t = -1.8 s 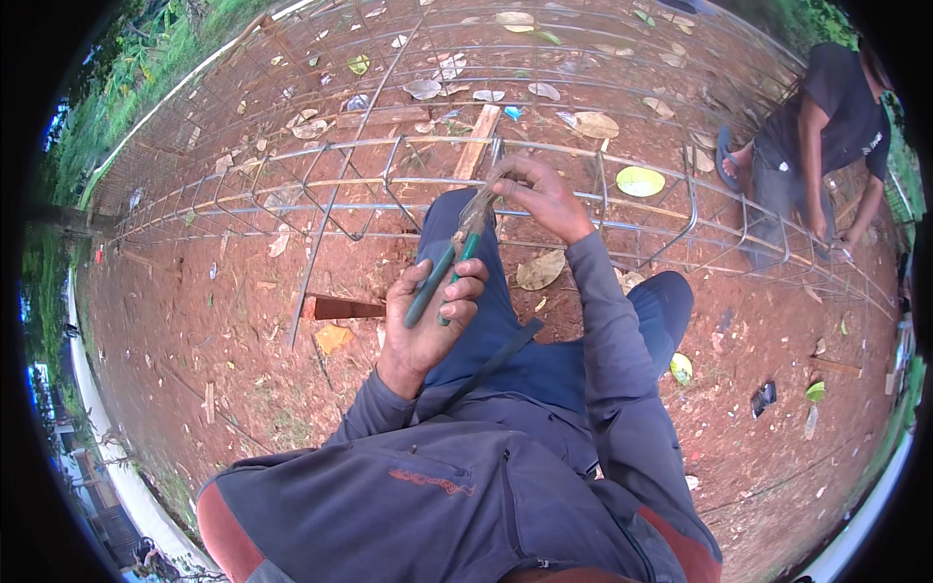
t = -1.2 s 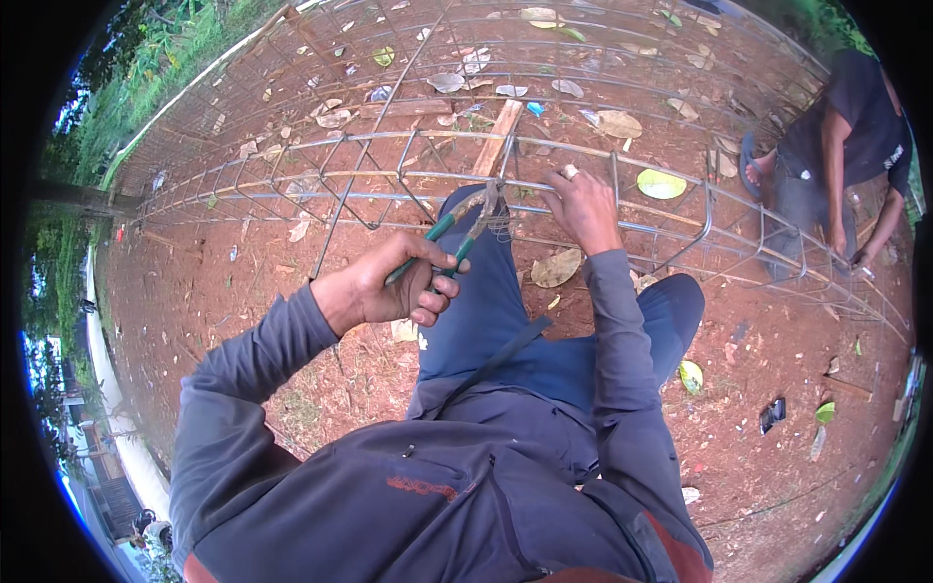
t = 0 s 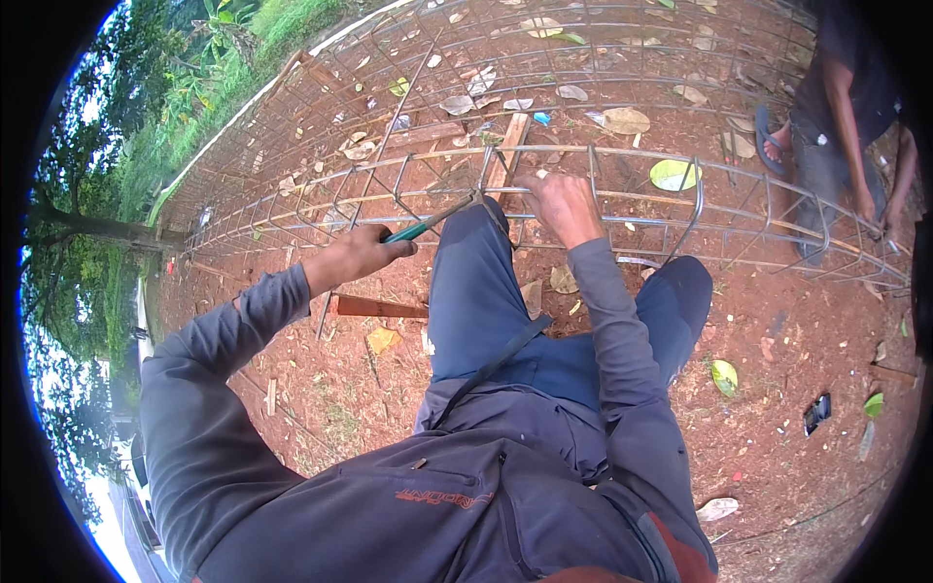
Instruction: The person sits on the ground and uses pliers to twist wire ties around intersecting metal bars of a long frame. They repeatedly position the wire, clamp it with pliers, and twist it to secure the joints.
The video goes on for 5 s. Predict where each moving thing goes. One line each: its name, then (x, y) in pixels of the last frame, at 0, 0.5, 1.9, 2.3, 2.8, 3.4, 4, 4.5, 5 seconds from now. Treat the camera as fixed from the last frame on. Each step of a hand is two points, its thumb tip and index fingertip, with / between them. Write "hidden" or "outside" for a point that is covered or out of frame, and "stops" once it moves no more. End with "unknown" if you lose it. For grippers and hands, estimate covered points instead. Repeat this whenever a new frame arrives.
green-handled pliers: (420, 227) (437, 241) hidden (587, 311) stops
bundle of thin tie wire: (497, 216) (498, 221) (636, 334) (611, 289) (575, 244) (551, 237) (598, 288) (598, 288) (536, 269)
left hand: (418, 248)/(386, 252) (416, 270)/(396, 258) (641, 320)/(659, 286) (618, 300)/(627, 292) (573, 258)/(579, 237) (553, 241)/(550, 227) (590, 280)/(605, 275) (593, 302)/(599, 277) (562, 280)/(553, 262)
right hand: (529, 194)/(523, 181) (477, 217)/(494, 212) (663, 325)/(687, 271) (626, 278)/(645, 234) (578, 234)/(585, 222) (571, 228)/(580, 220) (635, 282)/(635, 271) (634, 283)/(635, 274) (667, 273)/(658, 266)

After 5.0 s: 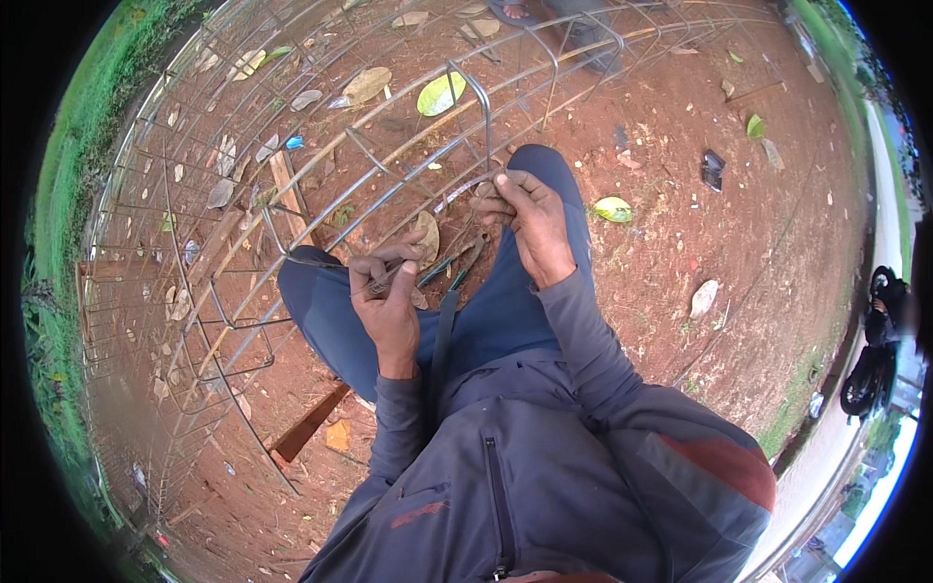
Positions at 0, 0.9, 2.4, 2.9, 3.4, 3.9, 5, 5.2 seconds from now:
bundle of thin tie wire: (388, 278) (461, 299) (470, 275) (468, 212) (464, 221) (433, 219) (474, 248) (454, 275)
left hand: (417, 267)/(396, 260) (327, 284)/(482, 243) (462, 237)/(469, 214) (445, 233)/(454, 209) (427, 239)/(447, 215) (417, 234)/(426, 212) (460, 240)/(473, 227) (438, 272)/(457, 251)
right hand: (499, 180)/(486, 181) (502, 209)/(492, 210) (491, 202)/(494, 187) (491, 198)/(487, 187) (492, 191)/(479, 205) (498, 221)/(495, 204) (474, 181)/(465, 176) (466, 184)/(448, 182)

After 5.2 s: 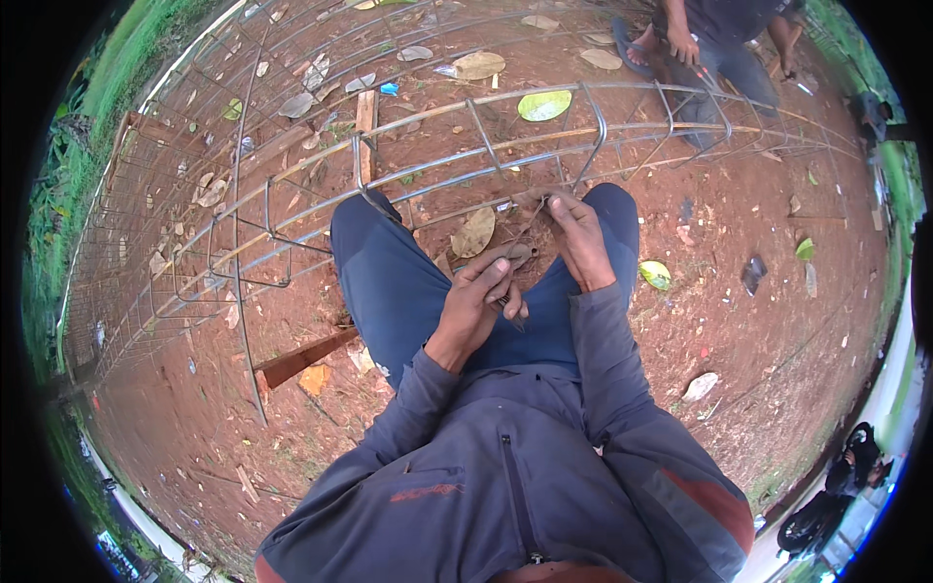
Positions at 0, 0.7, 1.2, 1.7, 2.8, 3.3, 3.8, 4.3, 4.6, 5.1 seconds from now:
bundle of thin tie wire: (510, 270) (473, 288) (515, 248) (519, 240) (465, 129) (464, 136) (471, 162) (489, 181) (489, 172) (530, 170)
left hand: (501, 261)/(522, 249) (456, 274)/(475, 261) (501, 214)/(509, 200) (502, 182)/(505, 174) (453, 136)/(462, 127) (449, 140)/(465, 135) (475, 183)/(462, 146) (491, 206)/(485, 178) (488, 163)/(500, 161) (525, 174)/(503, 161)
right hand: (554, 192)/(536, 184) (524, 136)/(514, 131) (544, 171)/(540, 161) (503, 130)/(503, 122) (496, 140)/(488, 131) (494, 148)/(485, 141) (499, 156)/(495, 149) (511, 169)/(494, 154) (507, 173)/(496, 157) (531, 146)/(531, 159)

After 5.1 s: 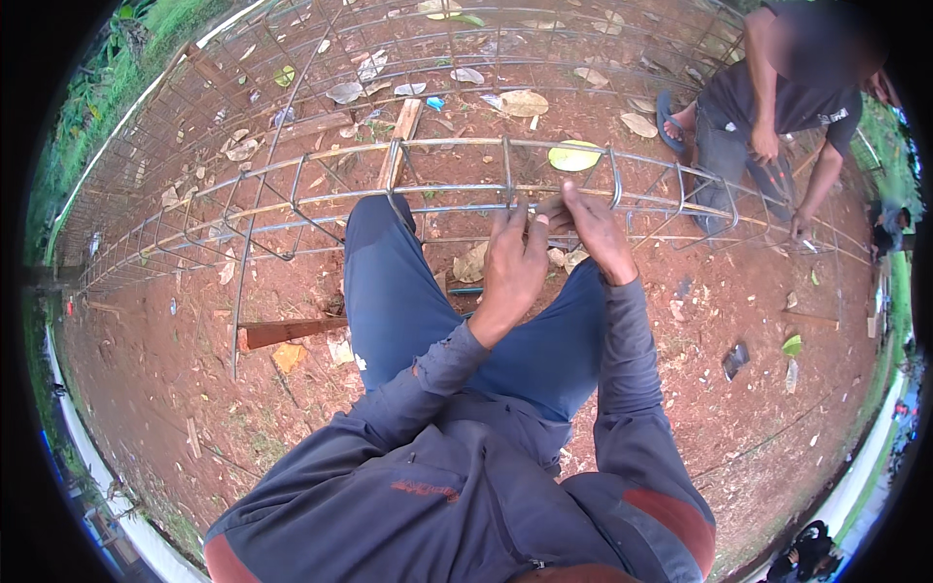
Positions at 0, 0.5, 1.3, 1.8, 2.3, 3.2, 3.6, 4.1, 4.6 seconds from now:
green-handled pliers: (466, 291) (466, 291) (466, 291) (466, 291) (466, 291) (520, 292) (543, 276) (473, 248) (473, 231)
bundle of thin tie wire: (545, 219) (517, 221) (519, 205) (516, 228) (598, 259) (578, 275) (617, 285) (596, 260) (599, 262)
left hand: (539, 221)/(523, 204) (503, 207)/(493, 207) (515, 204)/(502, 192) (489, 199)/(499, 186) (502, 272)/(494, 263) (503, 297)/(500, 281) (572, 314)/(584, 293) (541, 319)/(576, 256) (546, 298)/(560, 254)
right hand: (552, 196)/(549, 208) (528, 204)/(520, 215) (540, 204)/(541, 192) (511, 217)/(511, 213) (611, 246)/(602, 239) (586, 264)/(579, 256) (631, 277)/(630, 264) (601, 256)/(597, 246) (605, 260)/(597, 247)

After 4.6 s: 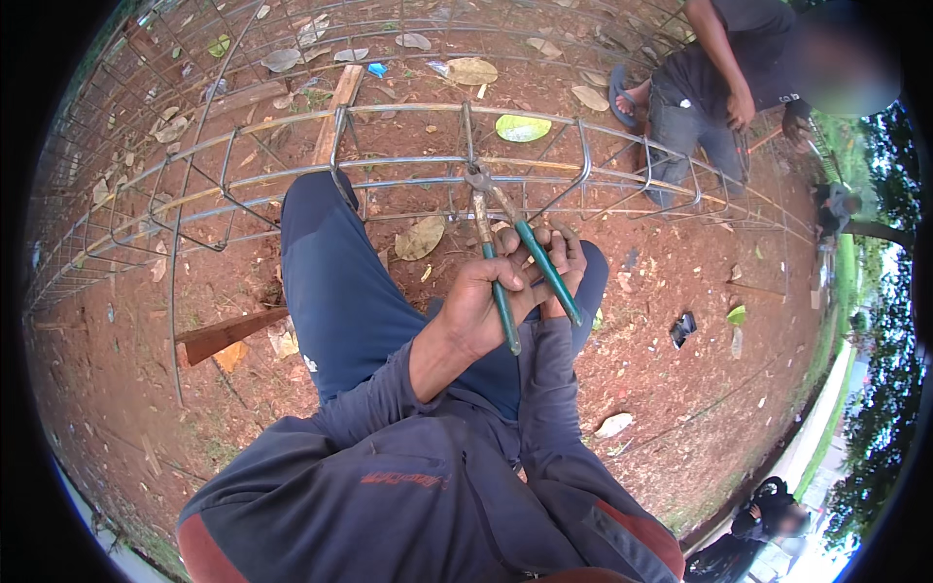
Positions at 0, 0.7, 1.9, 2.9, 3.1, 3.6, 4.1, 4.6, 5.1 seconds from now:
green-handled pliers: (507, 245) (455, 254) (467, 265) (421, 251) (424, 237) (477, 244) (514, 264) (478, 289) (472, 276)
bundle of thin tie wire: (551, 238) (507, 241) (423, 230) hidden hidden hidden (601, 233) (688, 324) (636, 274)
left hand: (512, 285)/(525, 236) (464, 266)/(466, 264) (449, 292)/(447, 313) (400, 313)/(383, 313) (395, 311)/(357, 280) (440, 324)/(438, 298) (458, 316)/(474, 322) (450, 298)/(452, 293) (553, 270)/(550, 270)
right hand: (557, 236)/(548, 222) (512, 224)/(498, 214) (454, 198)/(420, 189) (422, 223)/(376, 218) (406, 205)/(383, 204) (442, 233)/(400, 220) (582, 229)/(600, 186) (726, 299)/(702, 279) (653, 255)/(640, 239)

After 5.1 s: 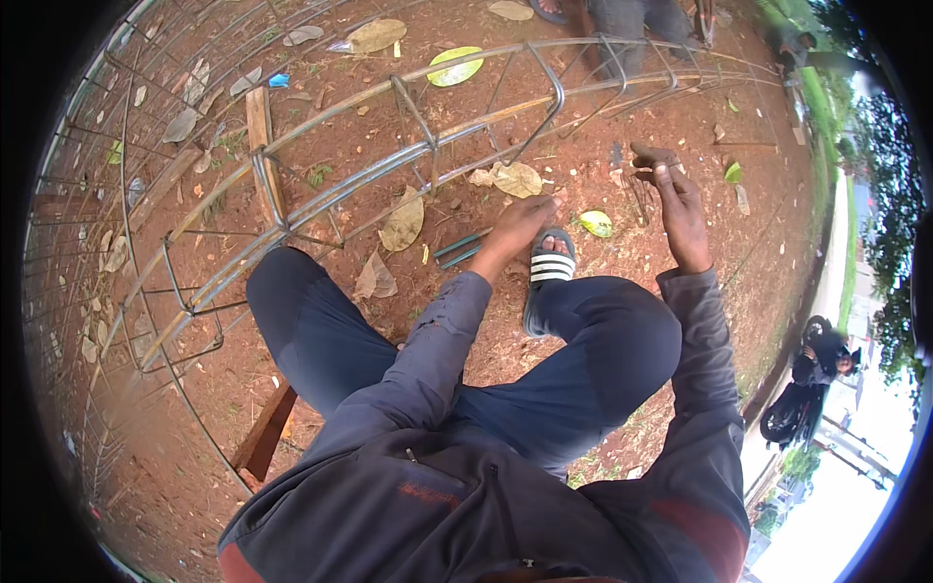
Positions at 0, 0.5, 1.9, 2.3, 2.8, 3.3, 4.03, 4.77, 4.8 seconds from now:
bundle of thin tie wire: (641, 187) (578, 163) (533, 190) (495, 226) (432, 214) (432, 209) (413, 193) (400, 207) (400, 206)
left hand: (548, 205)/(544, 203) (563, 174)/(561, 168) (526, 208)/(524, 193) (484, 238)/(480, 226) (427, 215)/(429, 202) (439, 223)/(436, 218) (407, 191)/(400, 191) (407, 197)/(407, 198) (401, 196)/(402, 195)
right hand: (653, 162)/(632, 147) (581, 146)/(567, 144) (534, 168)/(520, 174) (482, 198)/(473, 208) (436, 173)/(433, 163) (436, 183)/(428, 177) (429, 200)/(432, 198) stops

